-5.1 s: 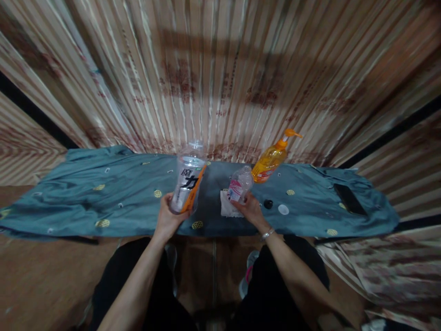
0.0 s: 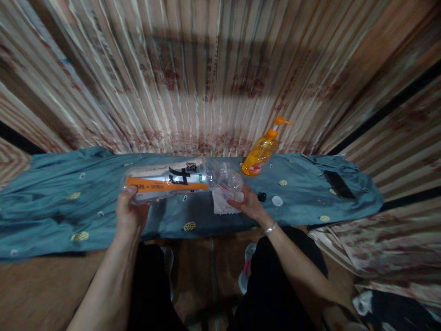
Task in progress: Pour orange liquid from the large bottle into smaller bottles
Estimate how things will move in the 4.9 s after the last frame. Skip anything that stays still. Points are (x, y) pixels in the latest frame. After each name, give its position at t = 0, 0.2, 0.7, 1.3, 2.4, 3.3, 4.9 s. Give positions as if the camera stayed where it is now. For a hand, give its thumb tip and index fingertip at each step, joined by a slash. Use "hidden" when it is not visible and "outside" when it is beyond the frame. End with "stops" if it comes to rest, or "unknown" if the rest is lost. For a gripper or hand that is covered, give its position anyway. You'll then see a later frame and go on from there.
large clear bottle with silver and orange label: (166, 180) (167, 178) (168, 177) (165, 174) (167, 175) (164, 171) (167, 171)
left hand: (124, 175)/(138, 172) (126, 174)/(140, 171) (125, 172)/(138, 167) (128, 172)/(139, 168) (123, 169)/(137, 166) (122, 167)/(134, 164) (153, 184)/(140, 167)

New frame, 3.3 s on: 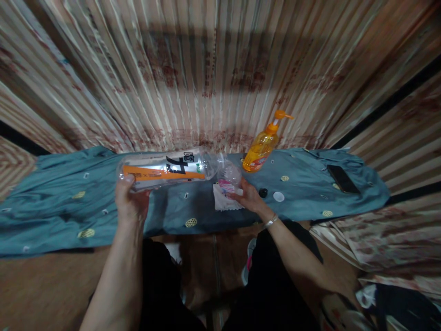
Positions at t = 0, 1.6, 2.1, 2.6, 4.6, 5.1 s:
left hand: (122, 166)/(134, 163) (152, 182)/(139, 165) (151, 181)/(138, 172) stops

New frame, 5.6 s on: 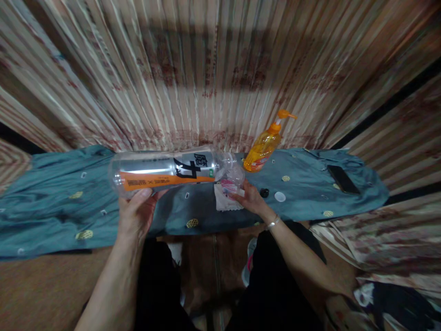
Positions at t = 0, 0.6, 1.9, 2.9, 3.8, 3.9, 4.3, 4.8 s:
large clear bottle with silver and orange label: (167, 171) (171, 180) (175, 178) (173, 184) (172, 186) stops
left hand: (156, 186)/(142, 169) (158, 198)/(148, 181) (158, 196)/(144, 177) (153, 202)/(137, 181) (148, 201)/(137, 185) (149, 201)/(137, 184) (151, 204)/(135, 183) (149, 203)/(130, 183)

